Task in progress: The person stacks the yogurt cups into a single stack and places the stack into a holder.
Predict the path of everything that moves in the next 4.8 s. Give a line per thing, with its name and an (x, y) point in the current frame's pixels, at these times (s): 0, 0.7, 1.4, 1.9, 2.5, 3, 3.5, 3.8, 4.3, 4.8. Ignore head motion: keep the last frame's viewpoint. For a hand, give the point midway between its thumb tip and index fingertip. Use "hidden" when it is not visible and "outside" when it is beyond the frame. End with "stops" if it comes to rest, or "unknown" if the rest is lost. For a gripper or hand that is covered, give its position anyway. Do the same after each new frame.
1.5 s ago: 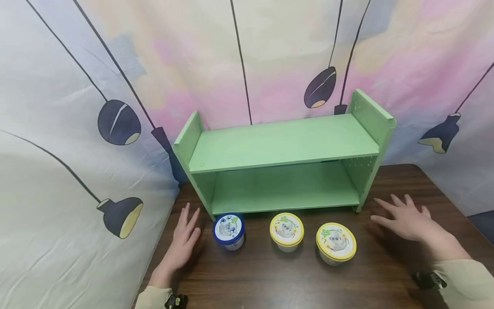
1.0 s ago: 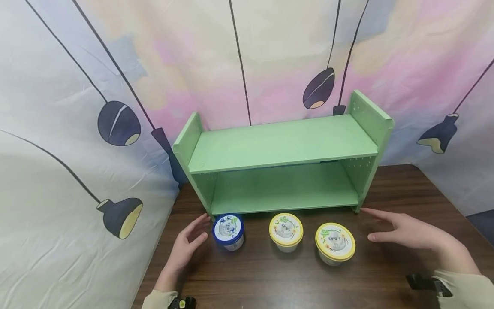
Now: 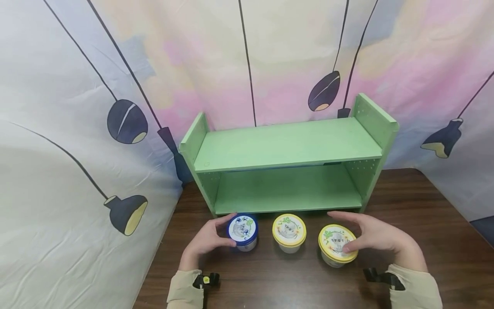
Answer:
yogurt cup with blue lid: (243, 233) (244, 231) (244, 232) (244, 231) (248, 233) (249, 234) (251, 235) stops
yogurt cup with yellow lid: (337, 246) (338, 245) (337, 243) (336, 242) (335, 241) (333, 240) (334, 239) (334, 237) (327, 226) (318, 211)
left hand: (230, 230) (232, 228) (231, 228) (232, 228) (236, 230) (236, 230) (239, 231) stops
right hand: (331, 232) (332, 239) (333, 241) (335, 239) (334, 238) (333, 237) (335, 238) (334, 236) (325, 227) (316, 212)

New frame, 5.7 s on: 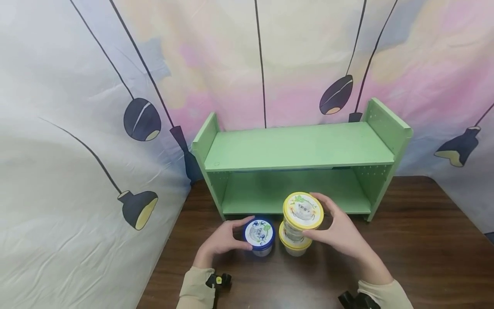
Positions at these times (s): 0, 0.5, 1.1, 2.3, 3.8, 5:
yogurt cup with yellow lid: (302, 215) (281, 204) (275, 211) (267, 216) (263, 218) (260, 220)
right hand: (299, 213) (279, 203) (274, 208) (265, 213) stops

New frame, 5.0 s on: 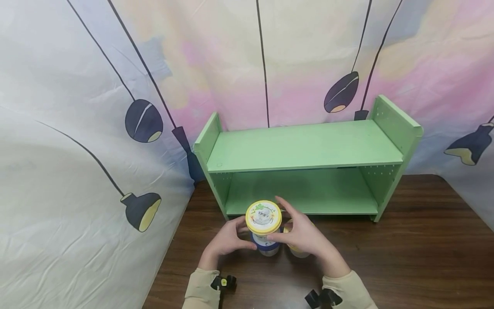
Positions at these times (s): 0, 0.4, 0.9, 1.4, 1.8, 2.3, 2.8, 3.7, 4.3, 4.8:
yogurt cup with yellow lid: (299, 247) (299, 247) (299, 247) (299, 247) (301, 236) (301, 234) (302, 235) (301, 238) (303, 234) (306, 225)
right hand: (265, 216) (283, 215) (298, 224) (302, 231) (301, 234) (300, 234) (300, 232) (299, 235) (301, 233) (304, 225)

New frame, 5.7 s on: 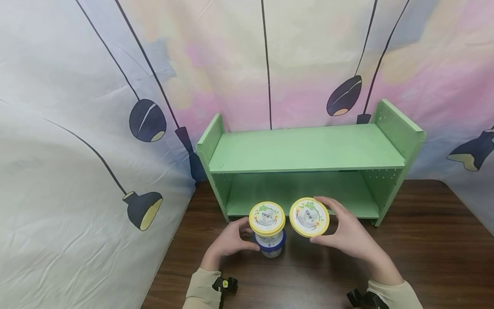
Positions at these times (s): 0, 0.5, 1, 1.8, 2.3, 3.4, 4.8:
yogurt cup with yellow lid: (309, 218) (313, 210) (311, 206) (284, 203) (281, 205) (276, 204) (269, 205)
right hand: (306, 220) (311, 209) (311, 205) (285, 202) (282, 201) (281, 200) (276, 205)

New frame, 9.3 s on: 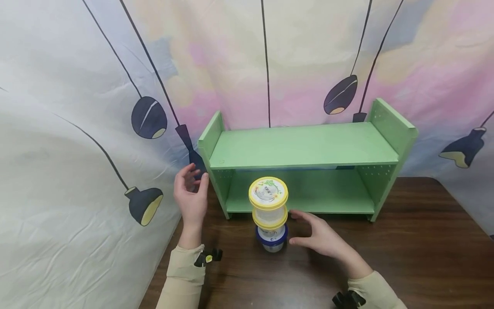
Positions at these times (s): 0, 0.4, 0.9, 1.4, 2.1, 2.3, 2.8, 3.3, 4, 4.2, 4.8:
left hand: (194, 170) (199, 161) stops
right hand: (284, 225) (282, 225) (282, 224) (282, 223) (278, 228) (274, 229) (266, 231) stops

